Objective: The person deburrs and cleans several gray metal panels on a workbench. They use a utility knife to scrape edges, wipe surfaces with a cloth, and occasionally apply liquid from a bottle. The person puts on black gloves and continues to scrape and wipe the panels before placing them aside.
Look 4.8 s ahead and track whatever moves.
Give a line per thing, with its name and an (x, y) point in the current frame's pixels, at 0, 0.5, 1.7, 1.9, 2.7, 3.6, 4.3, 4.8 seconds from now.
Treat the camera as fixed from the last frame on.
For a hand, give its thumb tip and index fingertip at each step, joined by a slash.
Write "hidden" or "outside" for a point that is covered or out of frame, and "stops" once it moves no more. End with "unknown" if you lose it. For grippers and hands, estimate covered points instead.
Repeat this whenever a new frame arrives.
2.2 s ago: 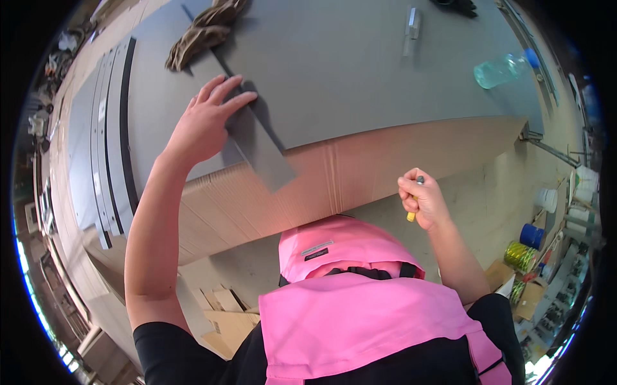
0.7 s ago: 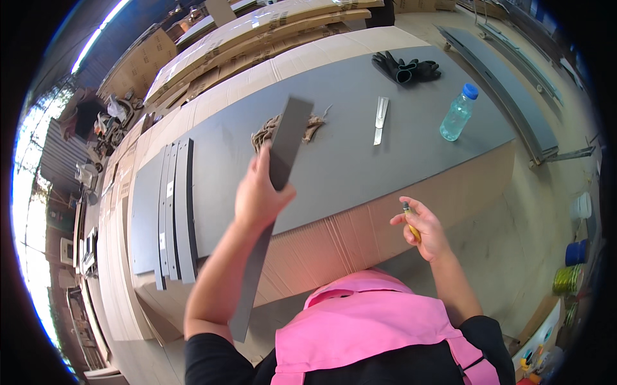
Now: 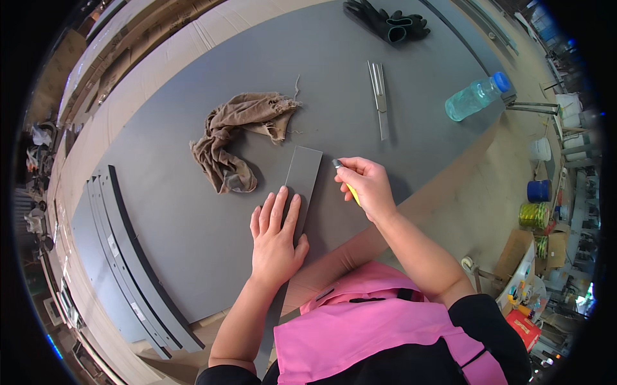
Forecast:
long narrow gray panel: (292, 217) (297, 211) (302, 209) hidden hidden (302, 207) (293, 206) (215, 252)
yellow touch-up crayon with gray tip: (349, 185) (343, 179) (355, 164) (358, 165) (349, 154) (345, 151) (362, 177) (319, 149)
right hand: (340, 167)/(334, 166) (332, 162)/(327, 162) (328, 152)/(328, 154) (329, 155)/(329, 157) (325, 153)/(328, 159) (319, 150)/(327, 156) (343, 165)/(340, 145) (307, 279)/(276, 219)

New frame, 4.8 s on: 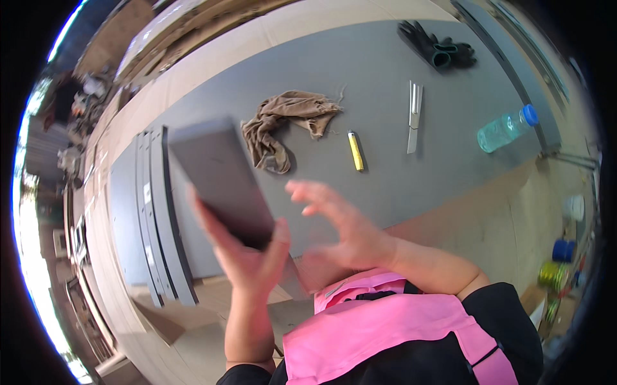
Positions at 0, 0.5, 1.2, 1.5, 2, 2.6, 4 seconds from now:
long narrow gray panel: (236, 202) (326, 332) (316, 308) (313, 307) (299, 308) (300, 301) (307, 297)
left hand: (277, 220)/(191, 185) (160, 369)/(115, 343) (219, 294)/(220, 276) (228, 289)/(221, 273) (203, 282)/(217, 272) (221, 289)/(214, 267) (226, 281)/(226, 264)
right hand: (306, 252)/(294, 192) (414, 308)/(394, 299) (403, 323)/(391, 303) (399, 331)/(388, 301) (391, 337)/(380, 307) (391, 329)/(380, 298) (394, 321)/(383, 295)

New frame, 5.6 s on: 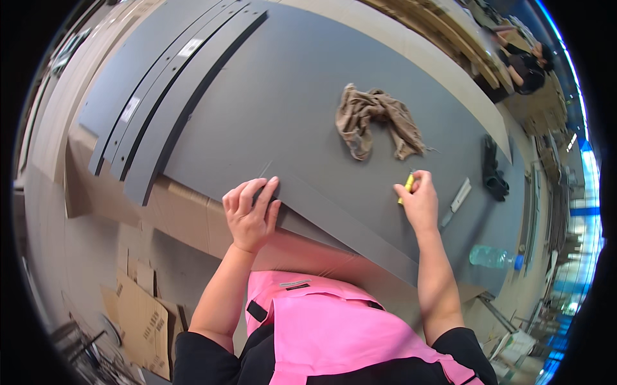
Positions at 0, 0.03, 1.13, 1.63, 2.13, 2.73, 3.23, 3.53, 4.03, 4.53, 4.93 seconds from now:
long narrow gray panel: (355, 234) (355, 232) (327, 213) (325, 213) (325, 216) (324, 215) (330, 221) (331, 217) (350, 228) (368, 245) (348, 237)
yellow touch-up crayon with gray tip: (407, 188) (406, 187) (260, 152) (256, 153) (260, 146) (271, 149) (282, 157) (345, 183) (398, 238) (429, 257) (454, 316)
left hand: (276, 199)/(273, 180) (276, 199)/(273, 181) (271, 208)/(280, 184) (272, 210)/(279, 186) (271, 210)/(279, 186) (274, 209)/(284, 187) (273, 206)/(281, 182) (272, 197)/(275, 179) (274, 158)/(264, 160) (327, 242)/(348, 211) (272, 211)/(294, 179)
right hand: (402, 187)/(415, 177) (405, 187)/(416, 175) (292, 164)/(286, 161) (293, 165)/(290, 165) (286, 168)/(297, 163) (285, 168)/(303, 165) (288, 169)/(305, 169) (339, 174)/(350, 184) (381, 220)/(387, 230) (397, 231)/(398, 234) (432, 291)/(434, 289)

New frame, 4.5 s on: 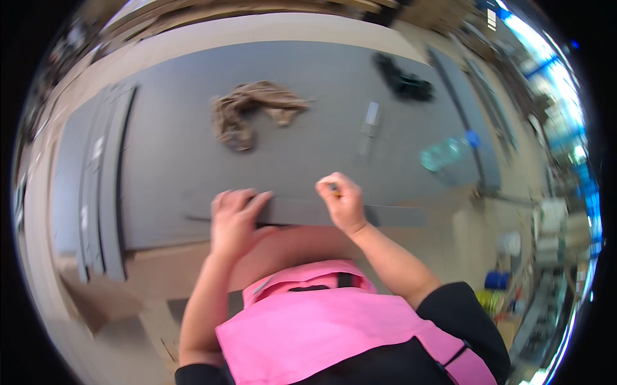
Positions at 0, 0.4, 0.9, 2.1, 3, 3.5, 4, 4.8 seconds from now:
long narrow gray panel: (304, 212) (290, 215) (281, 201) (263, 204) (277, 209) stops
yellow touch-up crayon with gray tip: (335, 189) (414, 225) (417, 224) (350, 192) (359, 201) (356, 200) (356, 199) (360, 195)
left hand: (268, 229)/(265, 194) (212, 230)/(211, 196) (244, 215)/(250, 186) (281, 206)/(280, 196) stops
right hand: (319, 185)/(323, 187) (404, 217)/(405, 214) (419, 213)/(411, 206) (353, 191)/(342, 194) (352, 204)/(346, 204) (353, 203)/(348, 203) stops

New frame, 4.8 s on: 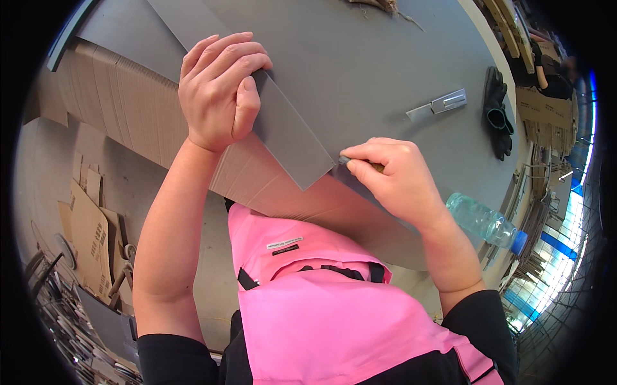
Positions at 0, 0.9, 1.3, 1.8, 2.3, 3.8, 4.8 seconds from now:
yellow touch-up crayon with gray tip: (362, 164) (349, 133) (367, 141) (380, 156) (367, 138) (381, 153) (345, 150)
right hand: (350, 160)/(344, 155) (324, 150)/(335, 155) (342, 150)/(356, 159) (350, 163)/(362, 169) (344, 152)/(347, 155) (356, 160)/(363, 165) (313, 141)/(346, 146)

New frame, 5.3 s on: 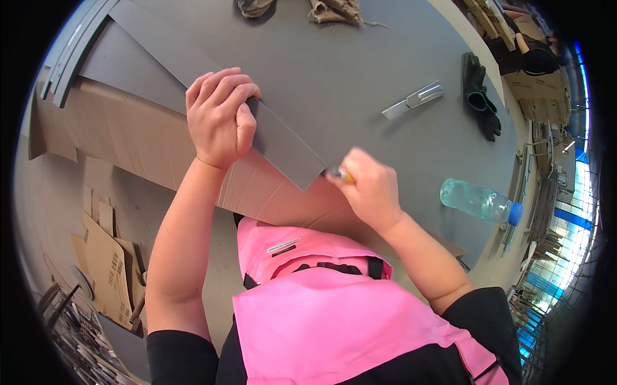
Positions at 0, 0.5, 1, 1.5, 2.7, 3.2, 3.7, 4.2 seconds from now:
long narrow gray panel: (220, 91) (206, 74) (204, 71) (208, 73) (233, 69) (243, 61) (212, 56) (200, 48)
yellow touch-up crayon with gray tip: (342, 175) (412, 199) (400, 208) (361, 206) (408, 199) (387, 178) (393, 180) (401, 178)
left hand: (242, 106)/(251, 96) (310, 159)/(294, 135) (313, 136)/(304, 134) (226, 121)/(247, 92) (260, 100)/(283, 78) (227, 80)/(235, 35) (269, 105)/(269, 52) (128, 72)/(115, 43)
right hand: (330, 172)/(354, 174) (394, 190)/(406, 206) (383, 195)/(388, 213) (341, 195)/(350, 181) (397, 182)/(392, 177) (374, 167)/(370, 160) (380, 169)/(376, 164) (391, 169)/(388, 165)

